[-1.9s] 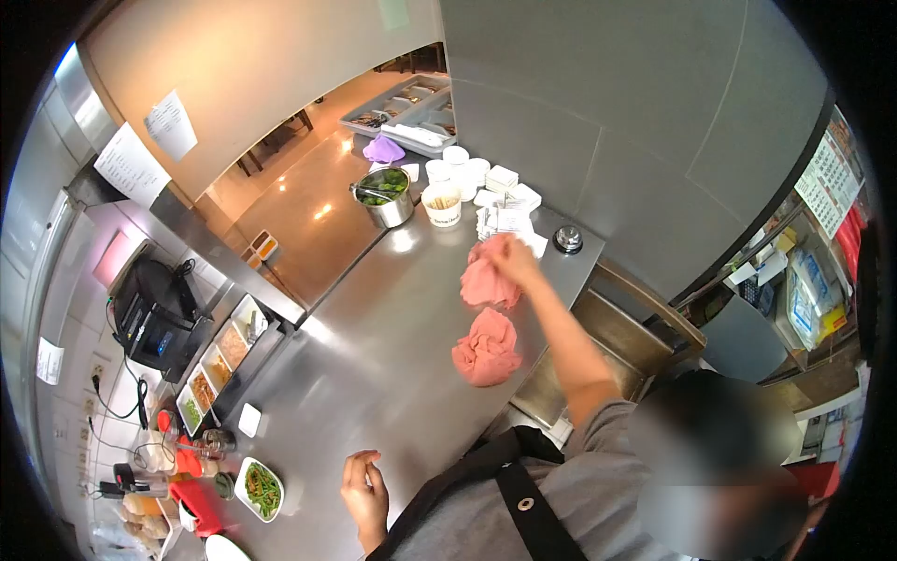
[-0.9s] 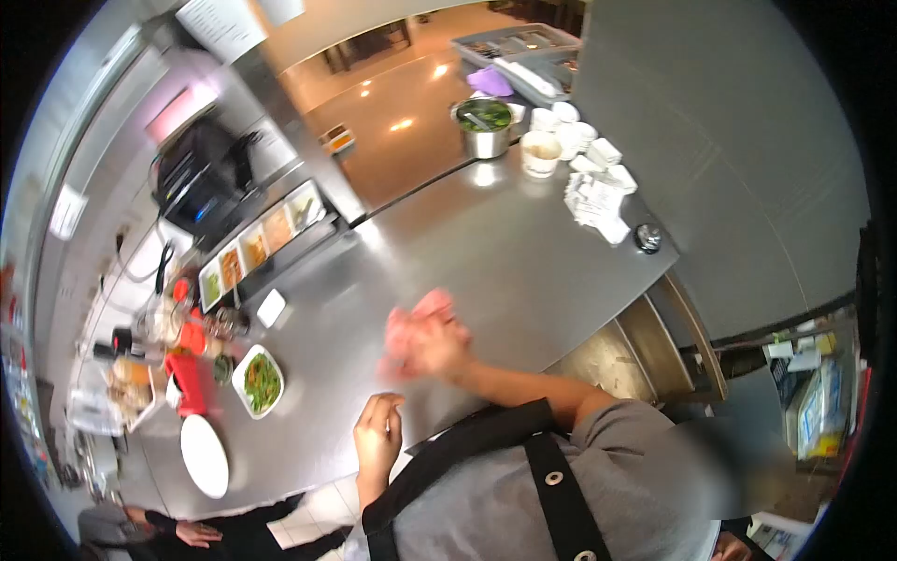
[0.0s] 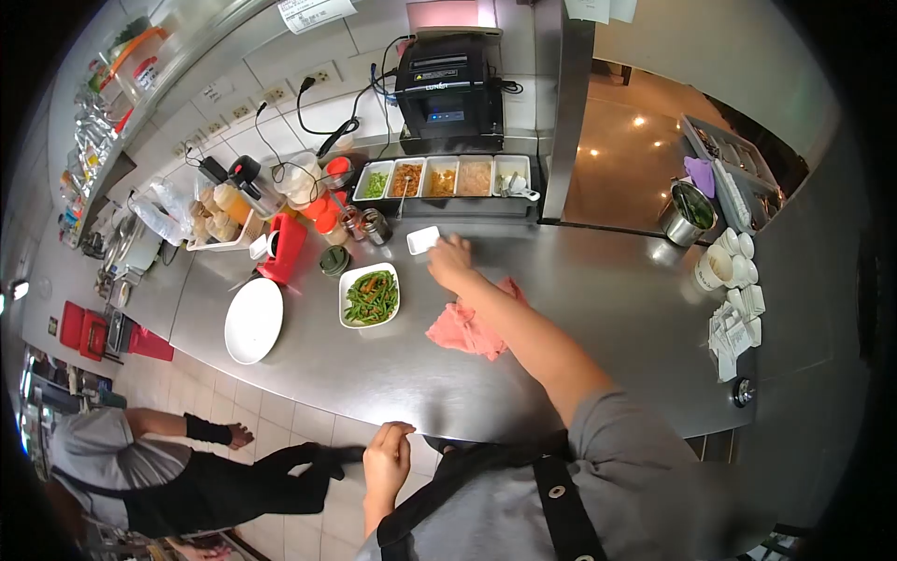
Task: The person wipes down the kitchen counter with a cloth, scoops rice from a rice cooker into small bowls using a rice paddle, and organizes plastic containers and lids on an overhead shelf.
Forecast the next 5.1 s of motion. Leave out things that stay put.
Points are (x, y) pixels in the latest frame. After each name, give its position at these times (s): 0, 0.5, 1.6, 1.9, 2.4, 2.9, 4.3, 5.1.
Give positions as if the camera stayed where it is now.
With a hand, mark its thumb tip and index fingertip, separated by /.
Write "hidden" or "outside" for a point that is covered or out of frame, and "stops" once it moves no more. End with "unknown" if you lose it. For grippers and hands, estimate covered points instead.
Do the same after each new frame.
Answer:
small white rectangular dish: (422, 240) (596, 280) (753, 299) stops
pile of paper receipts: (727, 338) (727, 338) (668, 328) (583, 337) (574, 342) stops
small white rectangular dish: (711, 215) (711, 215) (711, 215) (711, 215) (711, 215) (711, 215) (711, 213) (758, 326)
left hand: (403, 437)/(410, 433) (440, 396)/(447, 388) (585, 351)/(594, 300) (612, 335)/(601, 301) (579, 343)/(588, 327) stops
right hand: (430, 262)/(432, 259) (597, 295)/(598, 288) (687, 315)/(684, 312) (714, 305)/(719, 298) (752, 285)/(755, 280) (752, 253)/(753, 249) (692, 217)/(694, 216) (765, 343)/(764, 332)

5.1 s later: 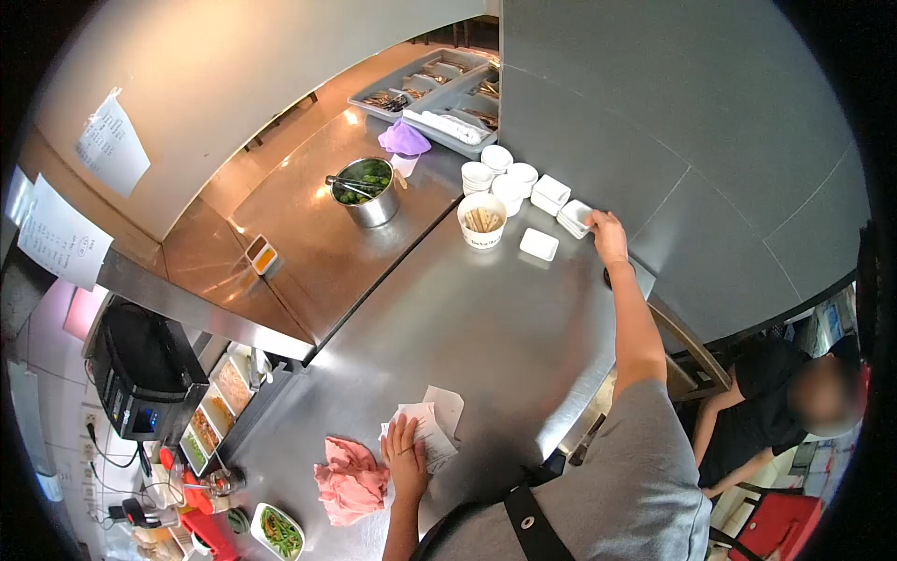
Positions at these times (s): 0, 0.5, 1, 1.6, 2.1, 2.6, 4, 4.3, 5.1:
small white rectangular dish: (538, 244) (538, 244) (538, 244) (553, 165) (556, 175) stops
small white rectangular dish: (576, 215) (573, 223) (553, 175) hidden hidden hidden hidden hidden hidden
stack of white rectangular dishes: (575, 220) (571, 227) (550, 179) stops
paper cup of wooden clips: (482, 220) (482, 220) (482, 220) (482, 220) (527, 229) (599, 234) stops
paper slip with wooden clip: (404, 165) (404, 165) (404, 165) (404, 165) (404, 165) (404, 165) (404, 165) (420, 152) (336, 215)
right hand: (598, 222)/(587, 215) (567, 242)/(579, 231) (546, 198)/(557, 179) (546, 180)/(561, 172) (528, 246)/(544, 243) (531, 268)/(543, 249) (423, 183)/(423, 167) (421, 181)/(425, 177) (355, 243)/(350, 227)

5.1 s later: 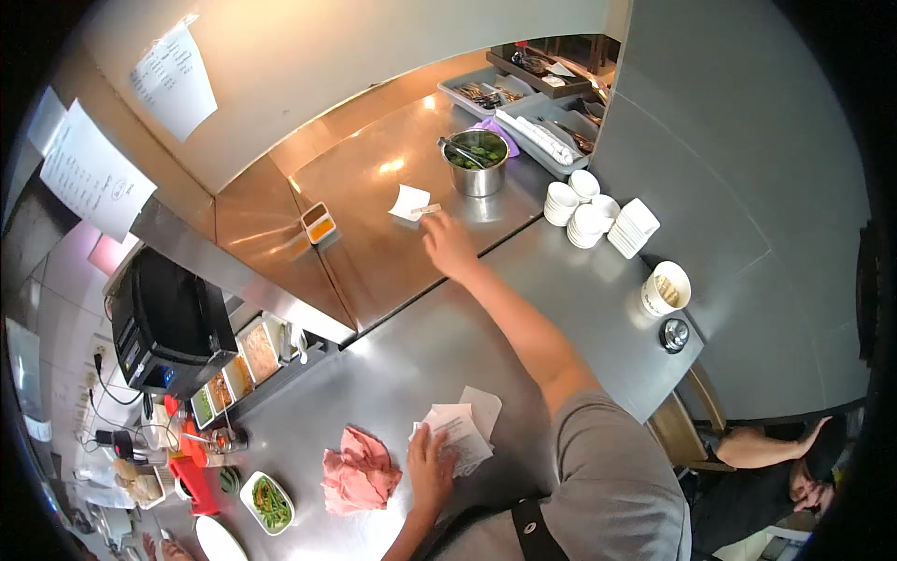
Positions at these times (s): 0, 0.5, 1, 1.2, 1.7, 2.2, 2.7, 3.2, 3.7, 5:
pink cloth: (359, 474) (354, 477) (395, 481) (417, 472) (409, 478) (565, 436) (596, 308) (397, 370) outside (274, 546)
pink cloth: (364, 445) (358, 448) (412, 466) (439, 469) (450, 512) (440, 481) (429, 460) (355, 502) (363, 456) (363, 456)
pile of paper receipts: (455, 433) (443, 432) (642, 363) (661, 359) (663, 362) (663, 362) (663, 362) (663, 362) (663, 362) hidden
left hand: (456, 457)/(442, 434) (390, 494)/(354, 486) (425, 512)/(402, 495) (446, 503)/(417, 479) (368, 515)/(362, 513) (492, 524)/(487, 492) (447, 497)/(452, 481) (364, 541)/(359, 525) (415, 552)/(361, 529) outside
right hand: (426, 239)/(424, 220) (433, 461)/(429, 454) (665, 358)/(656, 365) (670, 360)/(696, 348) (429, 476)/(424, 472) (604, 390)/(598, 379) (574, 287)/(590, 264) (360, 395)/(350, 368) outside outside/(241, 557)

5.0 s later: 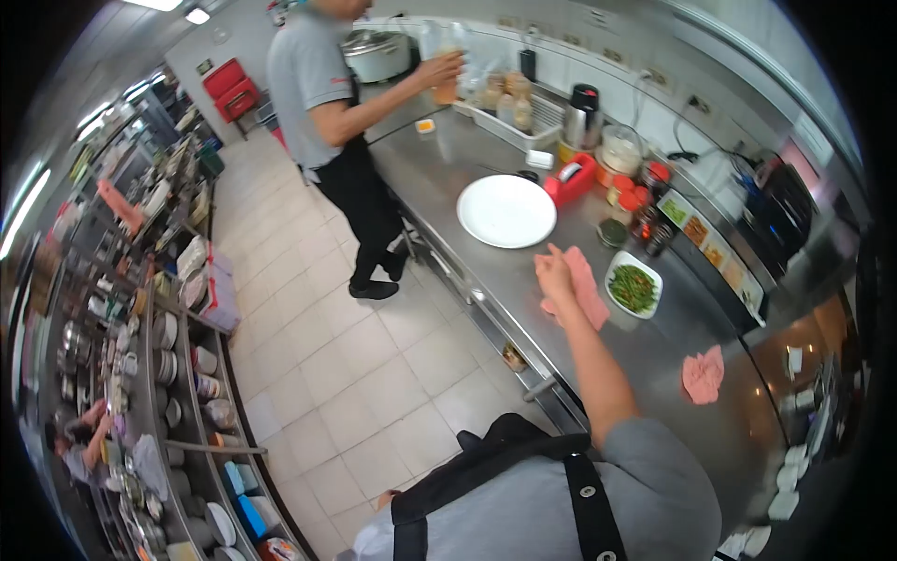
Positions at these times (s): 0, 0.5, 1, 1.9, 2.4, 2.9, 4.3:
large white plate: (506, 212) (506, 212) (387, 249) (240, 281) (234, 245) (229, 204) (336, 94)
left hand: (406, 490)/(404, 486) (398, 462)/(397, 459) (380, 393)/(378, 390) (272, 402)/(276, 402) (246, 356)/(249, 358) (233, 295)/(236, 297) (250, 194)/(252, 195)
right hand: (533, 257)/(544, 245) (528, 241)/(522, 243) (431, 254)/(423, 258) (258, 274)/(260, 279) (247, 238)/(248, 243) (239, 201)/(240, 205) (323, 104)/(326, 107)

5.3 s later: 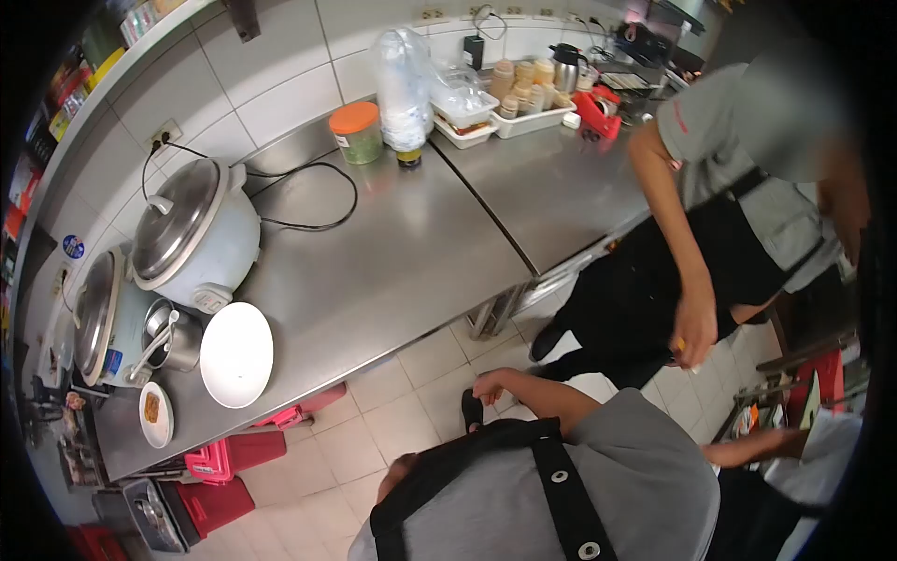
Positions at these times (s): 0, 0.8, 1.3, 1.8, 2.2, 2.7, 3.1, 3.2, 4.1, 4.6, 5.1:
white rice paddle: hidden hidden hidden hidden hidden hidden (164, 346) (160, 343) (143, 329) (218, 217) (362, 155)
stack of small white bowls: hidden hidden hidden hidden (428, 153) (428, 153) (428, 153) (428, 153) (428, 153) (428, 153) (363, 192)
small white bowl: hidden hidden hidden hidden hidden hidden hidden hidden (315, 182) (315, 182) (367, 182)
left hand: (420, 460)/(417, 453) (362, 430)/(361, 430) (381, 438)/(379, 436) (381, 411)/(380, 413) (400, 445)/(401, 447) (401, 455)/(401, 455) (331, 504)/(331, 502) (329, 506)/(330, 503) (315, 481)/(319, 478) (321, 482)/(326, 481) (284, 381)/(291, 377)
right hand: (474, 398)/(479, 400) (402, 298)/(402, 297) (348, 218)/(341, 202) (363, 220)/(360, 213) (342, 246)/(338, 241) (213, 309)/(211, 308) (167, 331)/(169, 329) (161, 328)/(163, 326) (171, 328)/(161, 323) (240, 225)/(236, 207) (386, 172)/(385, 162)

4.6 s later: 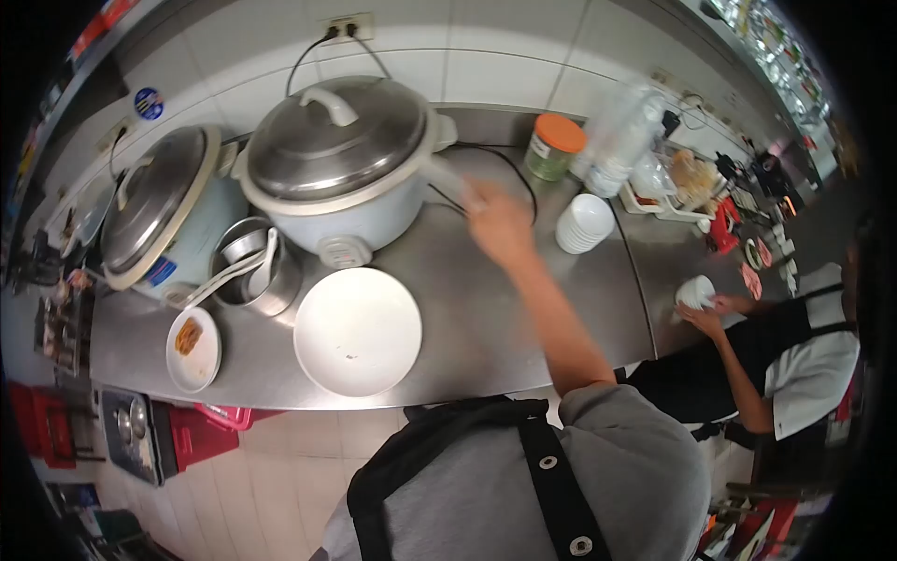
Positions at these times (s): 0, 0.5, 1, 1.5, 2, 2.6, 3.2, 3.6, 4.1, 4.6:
white rice paddle: (448, 181) (573, 184) (455, 198) (509, 186) (501, 188) (304, 85) (166, 81) (153, 135) (278, 96) (337, 133)
stack of small white bowls: (584, 223) (567, 226) (461, 246) (457, 252) stops
small white bowl: (591, 216) (577, 218) (470, 236) (490, 227) (487, 243) (347, 377) (259, 405) (266, 421) (362, 355) (440, 324)
steel rice cooker lid: (336, 136) (336, 136) (336, 136) (336, 136) (336, 136) (321, 143) (187, 135) (171, 174) stops
left hand: (375, 476)/(376, 475) (445, 399)/(445, 392) (490, 284)/(463, 246) (435, 335)/(399, 307) (403, 365)/(367, 335) (344, 399)/(346, 368) (251, 417)/(265, 395) (256, 433)/(264, 421) (346, 353)/(349, 345) (419, 324)/(415, 320)
right hand: (471, 206)/(470, 181) (585, 213)/(584, 201) (479, 225)/(475, 214) (505, 215)/(502, 205) (494, 230)/(487, 224) (320, 105)/(341, 94) (181, 105)/(199, 94) (158, 157)/(176, 145) (297, 80)/(287, 81) (337, 119)/(315, 124)

